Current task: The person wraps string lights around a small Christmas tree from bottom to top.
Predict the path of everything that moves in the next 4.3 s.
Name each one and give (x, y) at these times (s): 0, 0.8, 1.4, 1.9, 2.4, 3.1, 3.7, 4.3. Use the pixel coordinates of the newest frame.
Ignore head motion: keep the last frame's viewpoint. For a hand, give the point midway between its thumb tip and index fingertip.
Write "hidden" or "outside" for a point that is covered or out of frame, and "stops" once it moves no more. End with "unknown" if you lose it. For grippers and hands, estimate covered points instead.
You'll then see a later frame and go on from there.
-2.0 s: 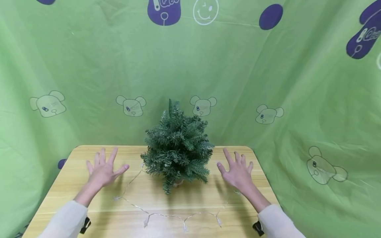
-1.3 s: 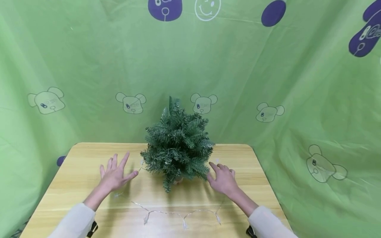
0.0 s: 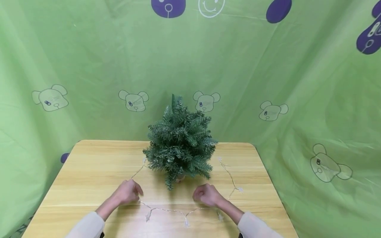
star string lights: (176, 211) (175, 211) (176, 211) (175, 210) (175, 208) (177, 197) (179, 190) (184, 193)
left hand: (149, 196) (146, 199) (147, 198) (148, 199) (147, 198) (145, 191) (148, 188) (144, 187)
right hand: (207, 196) (207, 205) (207, 208) (207, 208) (210, 206) (214, 198) (215, 188) (232, 190)

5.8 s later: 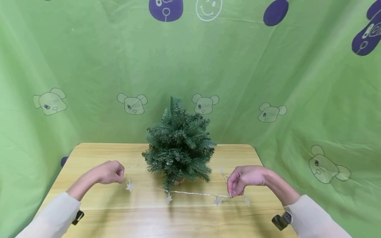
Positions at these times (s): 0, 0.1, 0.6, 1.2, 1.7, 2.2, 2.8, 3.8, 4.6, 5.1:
star string lights: (188, 193) (187, 192) (185, 192) (185, 191) (187, 190) (186, 184) (189, 188) (192, 186) (199, 187) (204, 190)
left hand: (131, 180) (132, 178) (137, 171) (142, 157) (141, 162) (144, 153) (162, 157) (173, 158) (170, 178) (174, 185)
right hand: (241, 193) (240, 193) (238, 194) (239, 194) (244, 193) (246, 194) (251, 192) (254, 188) (263, 182) (268, 170)

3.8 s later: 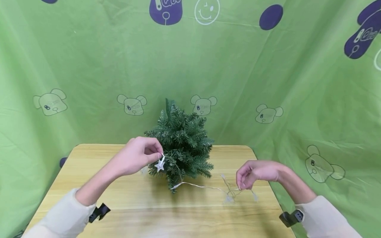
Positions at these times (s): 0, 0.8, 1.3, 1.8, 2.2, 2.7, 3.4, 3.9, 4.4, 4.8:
star string lights: (190, 184) (197, 186) (202, 188) (210, 188) (212, 183) (212, 185) (221, 185) (224, 182) (217, 182) (219, 177)
left hand: (172, 157) (169, 177) (173, 184) (182, 183) (185, 183) (185, 185) (233, 168) (247, 174) (244, 169) (242, 166)
right hand: (251, 186) (260, 181) (265, 169) (264, 166) (263, 166) (263, 166) (266, 164) (269, 162) (271, 160) (271, 159)

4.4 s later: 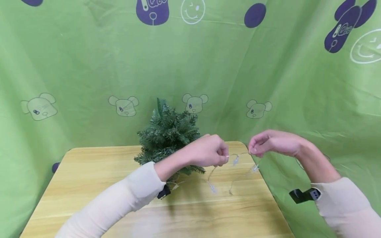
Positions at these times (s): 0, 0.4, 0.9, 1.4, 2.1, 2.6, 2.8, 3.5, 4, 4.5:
star string lights: (210, 176) (212, 172) (205, 168) (201, 146) (204, 142) (204, 144) (204, 144) (202, 144) (198, 146) (198, 146)
left hand: (235, 162) (232, 159) (226, 155) (225, 132) (224, 123) (227, 128) (229, 125) (223, 126) (217, 125) (218, 128)
right hand: (260, 153) (260, 152) (257, 153) (253, 151) (253, 151) (252, 152) (253, 153) (250, 151) (247, 148) (247, 147)

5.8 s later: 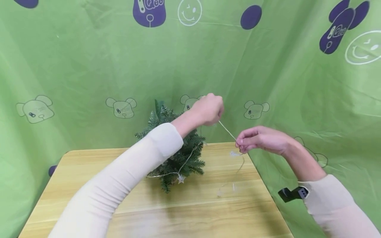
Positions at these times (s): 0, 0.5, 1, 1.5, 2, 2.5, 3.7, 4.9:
left hand: (223, 118) (211, 111) (215, 109) (214, 108) (213, 107) (202, 106) (183, 107) (215, 123)
right hand: (246, 145) (243, 145) (246, 146) (246, 148) (244, 149) (239, 141) (228, 135) (230, 139)

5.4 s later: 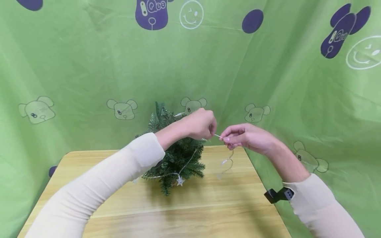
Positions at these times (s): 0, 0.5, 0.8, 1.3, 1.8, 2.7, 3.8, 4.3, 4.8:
star string lights: (199, 145) (198, 146) (197, 147) (196, 148) (194, 148) (185, 137) (180, 151) (179, 151) (182, 148)
left hand: (219, 136) (208, 109) (196, 102) (177, 97) (161, 106) (153, 131) (152, 146) (155, 146) (161, 135)
right hand: (231, 141) (232, 144) (229, 141) (230, 140) (233, 142) (240, 152) (236, 157) (236, 153) (239, 144)

